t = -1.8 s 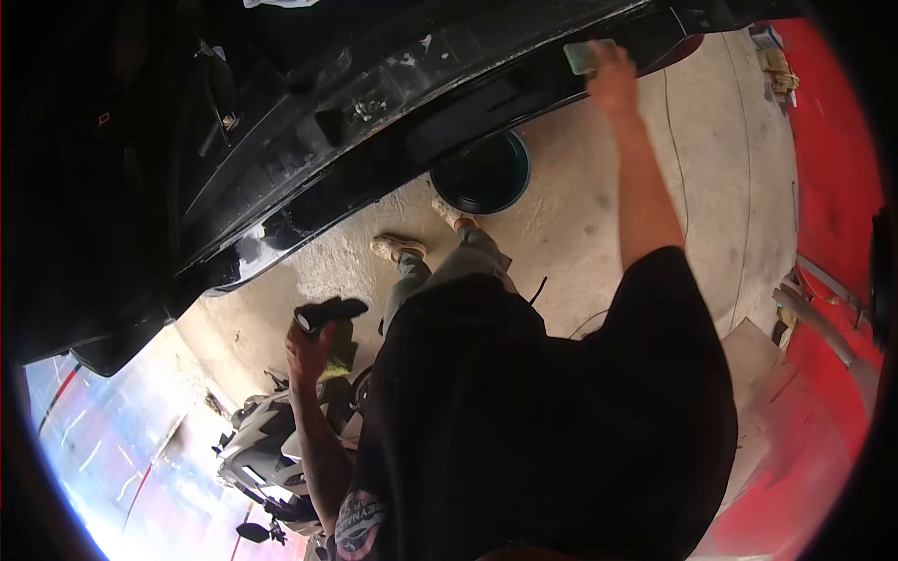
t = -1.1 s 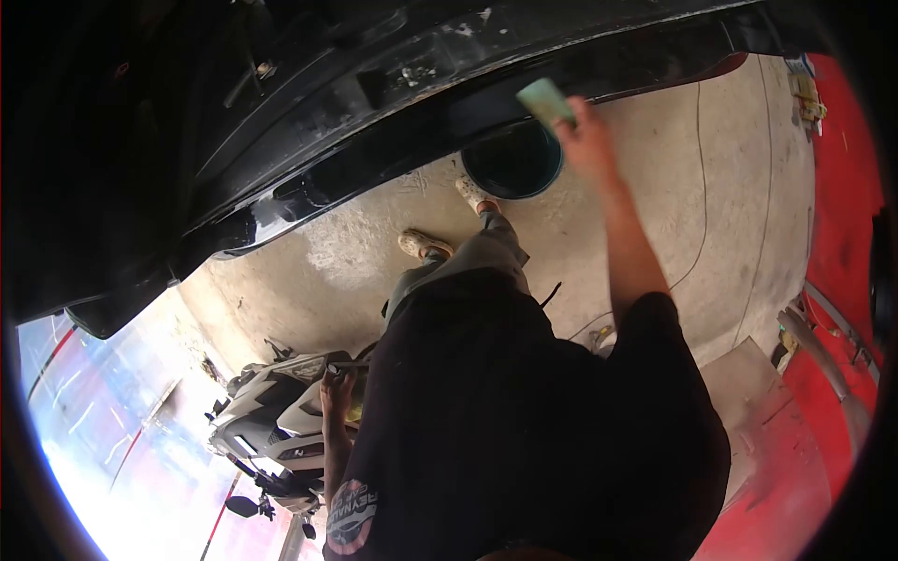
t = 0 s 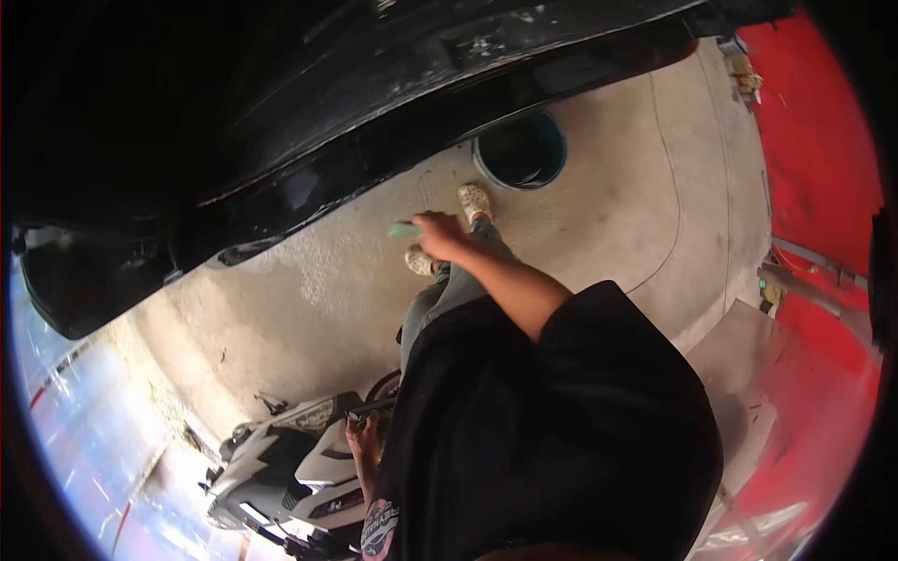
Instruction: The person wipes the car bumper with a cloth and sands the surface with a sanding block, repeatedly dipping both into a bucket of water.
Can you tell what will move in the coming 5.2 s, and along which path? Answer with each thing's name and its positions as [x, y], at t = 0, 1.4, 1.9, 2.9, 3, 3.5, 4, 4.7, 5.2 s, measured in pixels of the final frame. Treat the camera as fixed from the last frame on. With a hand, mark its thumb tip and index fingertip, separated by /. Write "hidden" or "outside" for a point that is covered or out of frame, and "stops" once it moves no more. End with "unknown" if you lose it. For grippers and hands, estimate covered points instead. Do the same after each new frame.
black sanding block: [356, 418] [558, 136] [536, 128] [520, 132] [526, 124] hidden hidden hidden hidden
yellow-green cloth: hidden [558, 166] [497, 176] [521, 156] [525, 167] [525, 169] [524, 181] [527, 169] [529, 165]
left hand: [372, 414]/[360, 409] [570, 155]/[541, 139] [507, 169]/[496, 159] [525, 161]/[516, 150] [531, 173]/[523, 162] [531, 174]/[520, 162] [529, 181]/[517, 173] [533, 176]/[521, 162] [536, 172]/[522, 158]
right hand: [423, 234]/[415, 220] [566, 144]/[561, 132] [541, 138]/[538, 126] [526, 141]/[515, 129] [532, 131]/[525, 117] [537, 126]/[530, 116] stops

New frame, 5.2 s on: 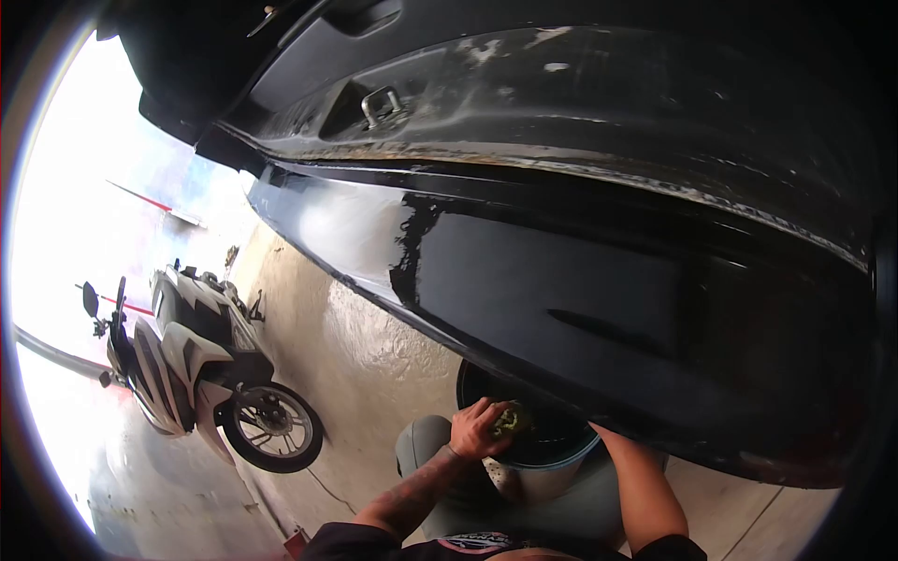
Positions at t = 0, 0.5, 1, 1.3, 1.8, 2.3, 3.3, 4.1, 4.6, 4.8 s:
black sanding block: hidden [578, 381] [578, 377] [572, 370] [572, 368] [571, 367] [574, 365] [540, 413] [572, 381] [563, 388]
yellow-green cloth: [509, 419] [507, 419] [507, 420] [508, 420] [507, 419] [505, 419] [507, 415] [478, 381] [522, 401] [538, 398]
left hand: [509, 436]/[509, 403] [507, 436]/[508, 405] [507, 435]/[506, 406] [506, 435]/[505, 407] [506, 434]/[504, 406] [504, 433]/[503, 407] [509, 430]/[503, 402] [451, 367]/[477, 354] [511, 388]/[531, 379] [538, 386]/[547, 375]
right hand: [584, 382]/[596, 363] [573, 384]/[586, 359] [569, 384]/[582, 358] [570, 382]/[577, 356] [571, 381]/[576, 354] [567, 383]/[573, 354] [572, 382]/[576, 350] [536, 427]/[543, 400] [570, 397]/[579, 369] [563, 405]/[566, 375]

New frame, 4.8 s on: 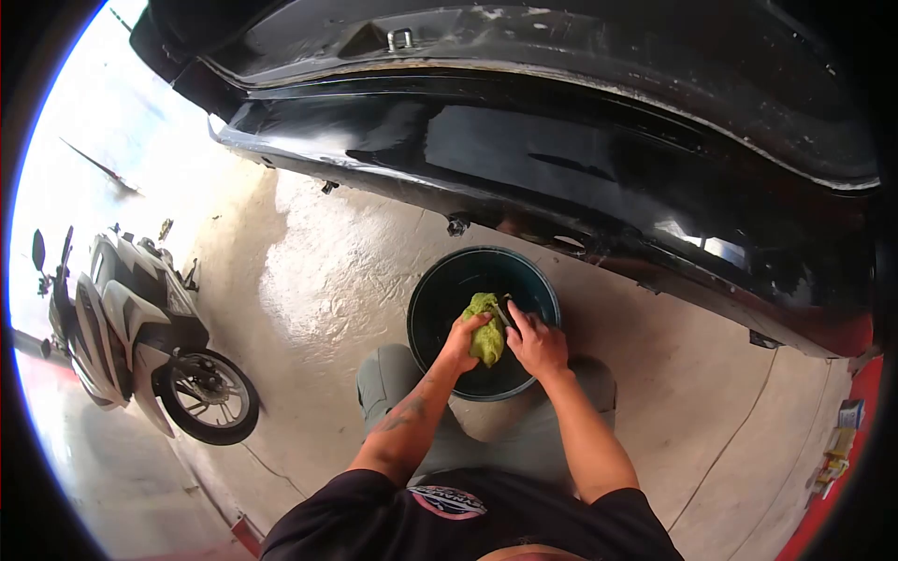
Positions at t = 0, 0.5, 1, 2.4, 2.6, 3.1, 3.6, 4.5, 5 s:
black sanding block: [509, 314] [515, 336] hidden hidden hidden hidden hidden hidden hidden
yellow-green cloth: [485, 328] [464, 332] hidden hidden hidden hidden [483, 374] [489, 362] [479, 357]
left hand: [485, 315]/[492, 308] [481, 311]/[480, 302] [473, 344]/[473, 333] [496, 385]/[496, 368] [501, 394]/[495, 375] [499, 386]/[490, 362] [496, 373]/[485, 352] [503, 354]/[480, 345] [489, 358]/[468, 344]
right hand: [510, 331]/[512, 301] [507, 336]/[516, 312] [513, 352]/[521, 328] [517, 331]/[522, 307] [518, 328]/[522, 304] [524, 337]/[525, 313] [523, 350]/[524, 327] [513, 359]/[514, 337] [507, 352]/[508, 331]

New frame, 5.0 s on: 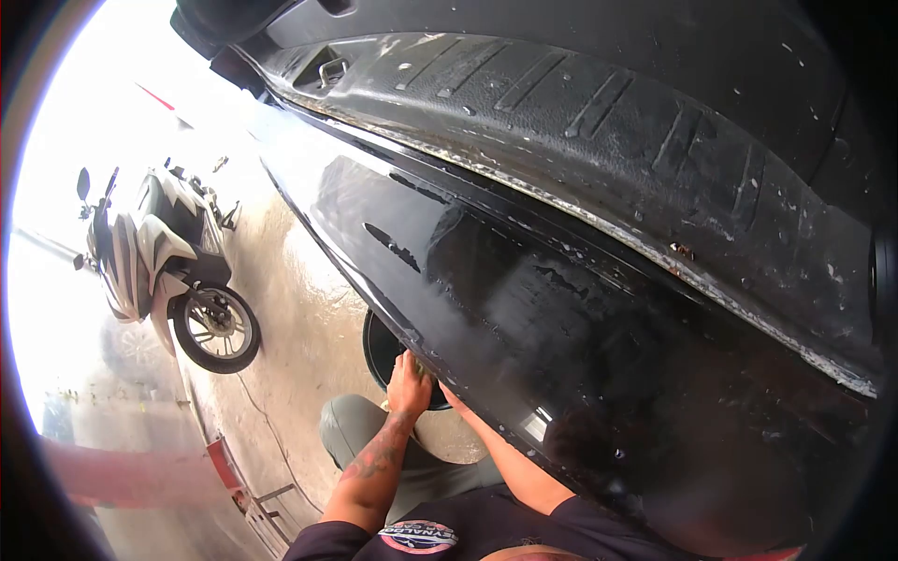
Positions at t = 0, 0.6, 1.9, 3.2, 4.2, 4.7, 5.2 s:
black sanding block: hidden [437, 349] hidden [263, 297] [302, 288] [309, 270] [312, 164]
yellow-green cloth: [420, 365] [414, 352] [314, 171] [405, 330] stops
left hand: [428, 368]/[414, 350] [414, 339]/[421, 331] [316, 203]/[320, 154] [396, 347]/[408, 324] stops
right hand: [440, 369]/[447, 350] [435, 357]/[439, 332] [436, 357]/[447, 334] [279, 338]/[249, 284] [289, 272]/[314, 225] [293, 246]/[318, 200] [310, 182]/[315, 149]

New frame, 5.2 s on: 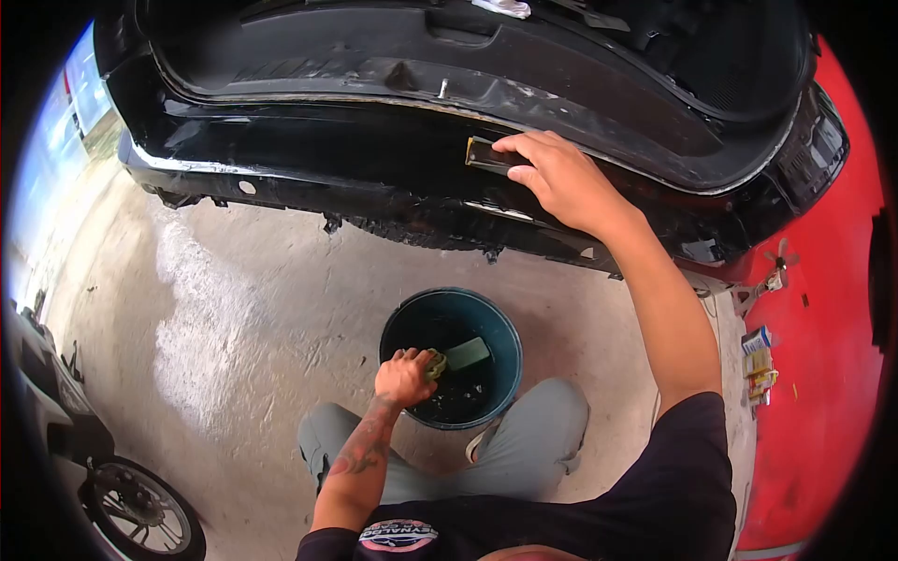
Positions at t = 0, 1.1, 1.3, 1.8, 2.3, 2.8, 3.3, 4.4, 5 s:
black sanding block: [505, 160] [461, 151] [473, 183] [449, 164] [446, 150] [445, 171] [427, 179] [448, 143] [584, 209]
right hand: [514, 173]/[503, 149] [474, 168]/[460, 144] [484, 199]/[469, 172] [466, 180]/[451, 153] [457, 168]/[445, 143] [454, 188]/[439, 157] [436, 192]/[423, 162] [458, 161]/[448, 134] [598, 223]/[583, 200]

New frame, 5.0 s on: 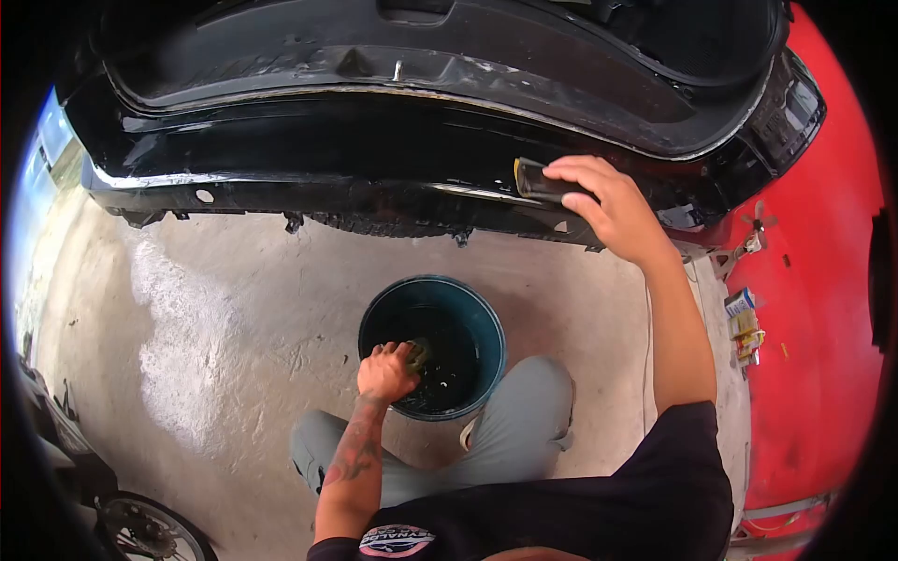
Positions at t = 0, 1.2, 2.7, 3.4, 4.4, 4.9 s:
black sanding block: [554, 182] [541, 189] [483, 163] [444, 146] [391, 133] [375, 147]
right hand: [570, 196]/[552, 173] [557, 204]/[538, 178] [491, 182]/[478, 154] [453, 167]/[442, 142] [399, 154]/[386, 132] [385, 170]/[370, 148]

